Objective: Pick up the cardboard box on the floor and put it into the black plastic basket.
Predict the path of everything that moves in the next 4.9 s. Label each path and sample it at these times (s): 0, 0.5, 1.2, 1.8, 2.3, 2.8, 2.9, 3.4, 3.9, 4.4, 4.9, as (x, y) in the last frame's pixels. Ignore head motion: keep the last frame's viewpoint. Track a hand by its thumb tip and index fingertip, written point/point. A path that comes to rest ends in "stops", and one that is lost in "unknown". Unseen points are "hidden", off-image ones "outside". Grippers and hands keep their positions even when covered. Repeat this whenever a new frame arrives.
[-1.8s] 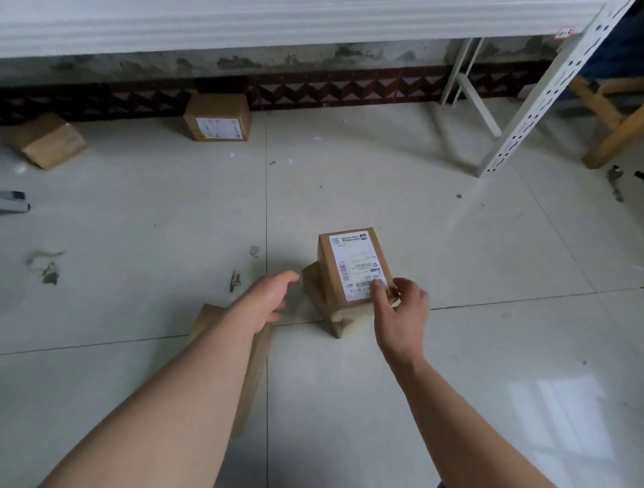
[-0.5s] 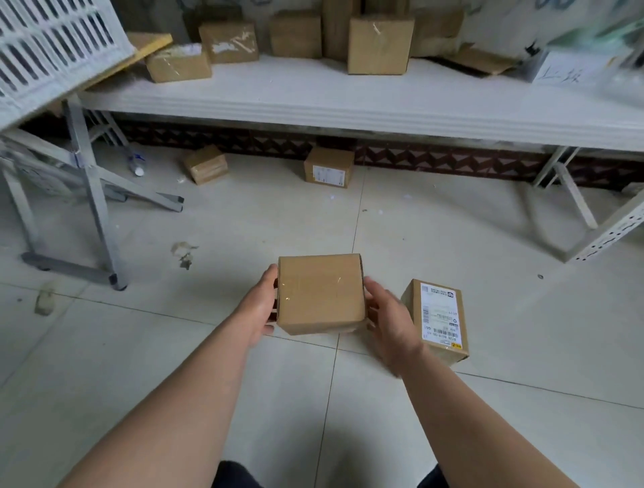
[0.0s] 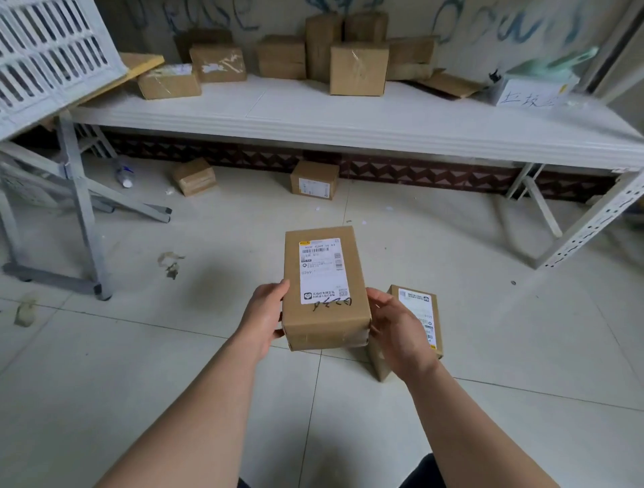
cardboard box with shipping label, marked 0236: (324, 286) (427, 275) (417, 302) (413, 302) (419, 289) (464, 106) outside hidden hidden hidden outside
small cardboard box with large white label: (417, 320) (417, 320) hidden hidden hidden hidden hidden hidden hidden hidden outside
narrow taped cardboard box: (379, 360) (379, 360) (379, 360) (394, 364) (405, 357) (432, 258) (430, 191) hidden hidden outside outside
left hand: (287, 279)/(289, 285) (386, 275)/(393, 273) (386, 287)/(388, 306) (373, 309)/(400, 325) (383, 312)/(406, 313) (377, 160)/(409, 181) (366, 27)/(402, 94) unknown
right hand: (377, 320)/(360, 295) (475, 307)/(464, 294) (448, 321)/(431, 312) (434, 324)/(414, 312) (444, 313)/(419, 299) (530, 125)/(469, 107) outside unknown

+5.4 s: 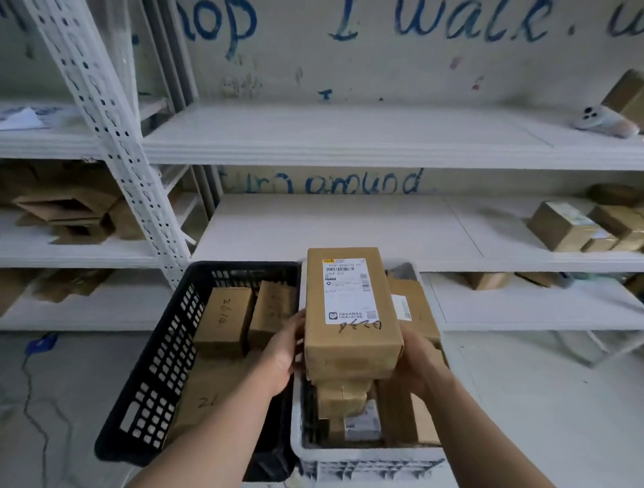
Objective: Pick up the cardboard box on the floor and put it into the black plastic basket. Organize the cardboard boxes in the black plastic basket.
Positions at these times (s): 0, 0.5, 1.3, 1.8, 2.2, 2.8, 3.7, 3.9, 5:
cardboard box with shipping label, marked 0236: (350, 310) (359, 323) (258, 293) (205, 360) (216, 368) (210, 376) (206, 384) stops
small cardboard box with large white label: (343, 385) (363, 368) stops
narrow taped cardboard box: (341, 403) (340, 376) stops
cardboard box marked 2617: (273, 312) (273, 312) (273, 312) (273, 312) (273, 312) (273, 312) (265, 302) (257, 301) (253, 306)
left hand: (306, 311)/(320, 320) (327, 302)/(343, 311) (228, 280)/(247, 286) (185, 338)/(197, 354) (184, 344)/(190, 359) (193, 324)/(198, 335) (212, 309)/(207, 304) (211, 312)/(202, 303) (214, 331)/(199, 300)
right hand: (379, 320)/(363, 320) (404, 304)/(373, 314) (301, 265)/(287, 279) (234, 336)/(228, 348) (243, 349)/(235, 361) (247, 331)/(247, 340) (265, 315)/(270, 324) (253, 315)/(258, 327) (255, 314)/(265, 329)

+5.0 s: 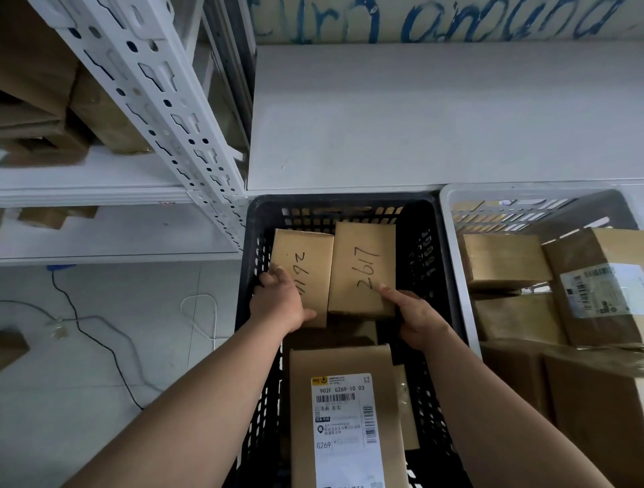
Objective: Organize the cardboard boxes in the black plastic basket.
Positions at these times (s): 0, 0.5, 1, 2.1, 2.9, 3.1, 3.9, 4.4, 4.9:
cardboard box with shipping label, marked 0236: (345, 421) (345, 421) (345, 421) (345, 421) (345, 421) (345, 421) (345, 421) (350, 429) (349, 437)
cardboard box marked 2614: (301, 274) (301, 275) (302, 276) (291, 240) (277, 229) (277, 228) (276, 226) (283, 242) (298, 286)
cardboard box marked 2617: (363, 269) (377, 265) (376, 285) (381, 283) (352, 287) (340, 285) (312, 271) (270, 338) (270, 338)
left hand: (311, 309)/(274, 259) (310, 308)/(274, 258) (326, 318)/(277, 262) (317, 283)/(263, 202) (271, 294)/(256, 192) (266, 293)/(252, 193) (268, 292)/(253, 194) (275, 307)/(259, 198) (276, 348)/(286, 233)
right hand: (374, 288)/(376, 295) (382, 279)/(383, 288) (391, 306)/(397, 296) (363, 303)/(417, 245) (367, 310)/(384, 250) (370, 300)/(380, 248) (345, 295)/(370, 250) (357, 348)/(357, 340) (351, 388)/(365, 357)

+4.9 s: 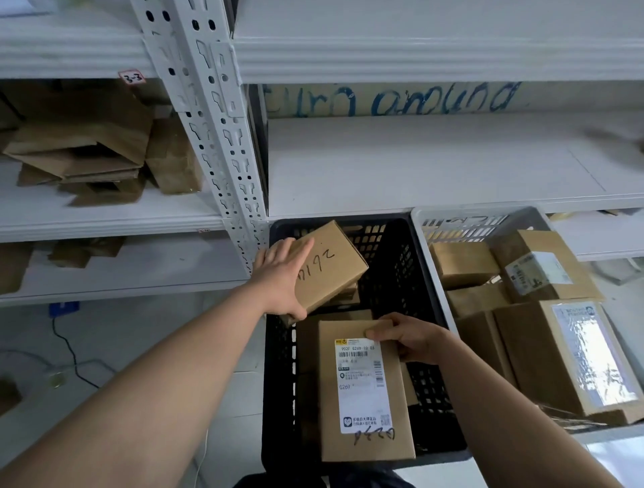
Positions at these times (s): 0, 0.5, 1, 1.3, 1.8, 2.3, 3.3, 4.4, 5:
cardboard box with shipping label, marked 0236: (363, 389) (381, 381) (381, 376) (387, 390) (387, 389) (384, 378) (381, 282) (387, 262) (392, 265)
cardboard box marked 2614: (320, 269) (333, 283) (330, 296) (339, 312) (333, 316) (326, 318) (335, 316) stops
left hand: (305, 318)/(310, 234) (318, 329)/(330, 250) (299, 336)/(330, 264) (300, 351)/(339, 278) (292, 332)/(336, 288) (338, 321)/(334, 310) (356, 260)/(345, 234) (368, 264)/(351, 241) (374, 264)/(353, 244)
right hand: (363, 341)/(369, 329) (411, 338)/(412, 332) (444, 365)/(444, 366) (411, 342)/(420, 320) (409, 346)/(405, 318) (403, 333)/(401, 336) (427, 277)/(433, 280) (423, 283)/(421, 284) (410, 283)/(421, 288)

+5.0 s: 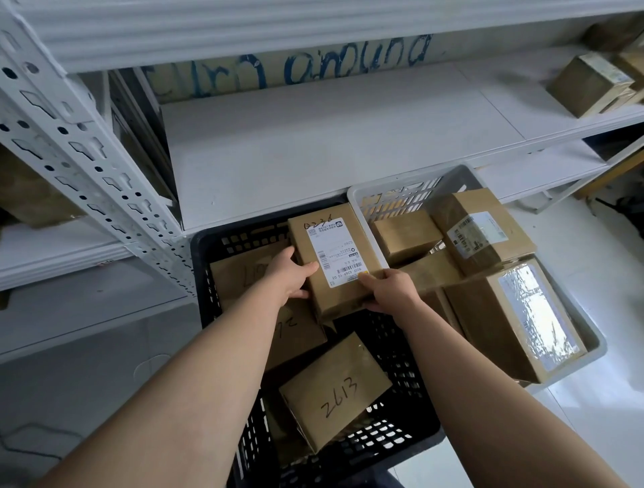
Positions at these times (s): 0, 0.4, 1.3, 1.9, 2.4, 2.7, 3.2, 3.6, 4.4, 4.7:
cardboard box with shipping label, marked 0236: (336, 259) (338, 260) (332, 257) (329, 262) (332, 263) (334, 262) (334, 262) (332, 262) (329, 271) (331, 273)
cardboard box marked 2614: (290, 328) (290, 328) (285, 332) (280, 336) (282, 335) (283, 333) (282, 334) stops
cardboard box marked 2617: (245, 274) (245, 274) (253, 276) stops
left hand: (316, 265)/(290, 244) (317, 265)/(293, 244) (288, 335)/(269, 278) (282, 340)/(271, 281) (282, 338)/(273, 280) (283, 338)/(273, 281) (287, 336)/(271, 264) (282, 337)/(264, 267) stops
right hand: (357, 276)/(371, 276) (352, 277)/(372, 279) (310, 295)/(347, 241) (303, 301)/(341, 250) (307, 294)/(333, 257) (304, 294)/(316, 254) (307, 293)/(315, 254) (306, 289)/(311, 251) (320, 308)/(320, 272) (326, 306)/(322, 276)

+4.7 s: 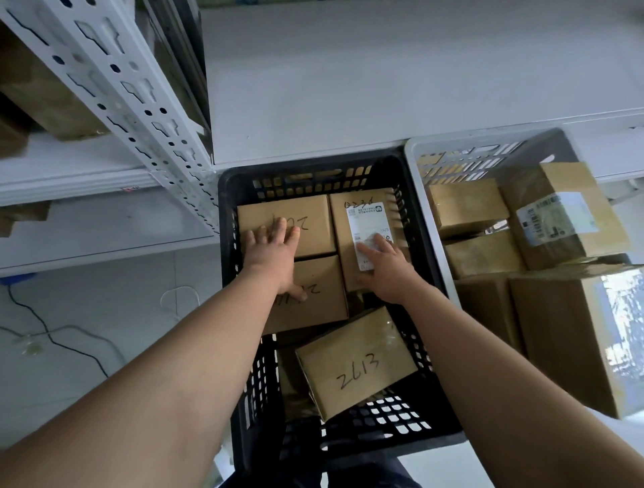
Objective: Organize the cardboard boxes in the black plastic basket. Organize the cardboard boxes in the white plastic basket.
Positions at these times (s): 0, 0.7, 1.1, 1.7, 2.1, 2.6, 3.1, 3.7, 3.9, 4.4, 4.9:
small cardboard box with large white label: (586, 337) (586, 337) (586, 337) (586, 337) (586, 337) (602, 333) (567, 305) (555, 241) (560, 202) (523, 148) (457, 193)
cardboard box marked 2613: (356, 363) (341, 378) (315, 378) (314, 391) stops
left hand: (306, 296)/(293, 222) (303, 372)/(291, 371) (266, 382)/(264, 371) (280, 356)/(280, 357) (351, 330)/(345, 338) (590, 387)/(588, 412) (643, 332)/(597, 327) outside/(595, 235) (639, 237)/(589, 211) (558, 156)/(534, 143) (474, 192)/(458, 186)
right hand: (359, 274)/(359, 240) (381, 355)/(380, 337) (363, 355)/(353, 341) (382, 337)/(370, 322) (433, 326)/(424, 288) outside outside outside outside (638, 164)/(611, 158) (535, 196)/(532, 194)

